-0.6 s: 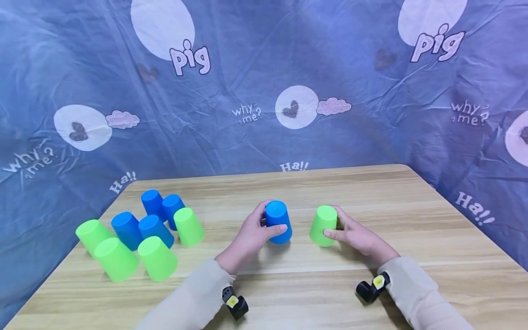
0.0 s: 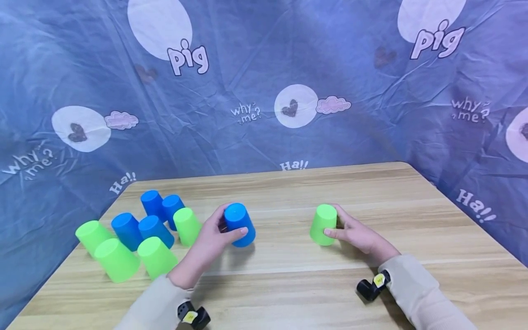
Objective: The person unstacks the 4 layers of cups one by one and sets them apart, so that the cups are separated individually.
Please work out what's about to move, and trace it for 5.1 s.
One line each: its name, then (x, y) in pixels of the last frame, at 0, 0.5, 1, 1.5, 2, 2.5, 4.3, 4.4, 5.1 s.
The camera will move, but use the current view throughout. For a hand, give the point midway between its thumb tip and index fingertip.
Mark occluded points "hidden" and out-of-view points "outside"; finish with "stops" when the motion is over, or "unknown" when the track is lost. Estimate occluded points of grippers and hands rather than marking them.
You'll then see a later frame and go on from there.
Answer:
blue plastic cup: (239, 225) (209, 238) (196, 247) (193, 249) (194, 250) (194, 249) hidden hidden (193, 249)
green plastic cup: (323, 225) (323, 225) (323, 225) (323, 225) (324, 225) (324, 224) (265, 216) (260, 216) (230, 220)
left hand: (246, 217) (214, 230) (200, 238) (196, 240) stops
right hand: (328, 221) (328, 221) (328, 222) (328, 222) (327, 222) (328, 220) (265, 212) (260, 212) (228, 215)

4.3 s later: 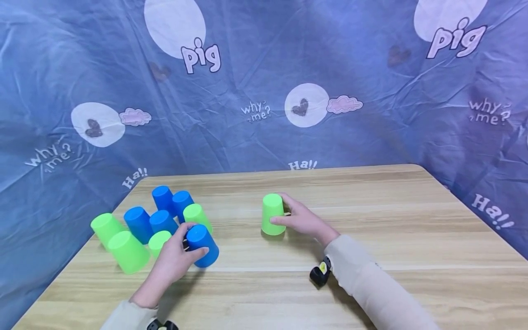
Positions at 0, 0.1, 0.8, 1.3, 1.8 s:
green plastic cup: (273, 214) (269, 214) (238, 218) (223, 223) (223, 225)
right hand: (273, 210) (269, 210) (237, 213) (221, 218) (221, 220)

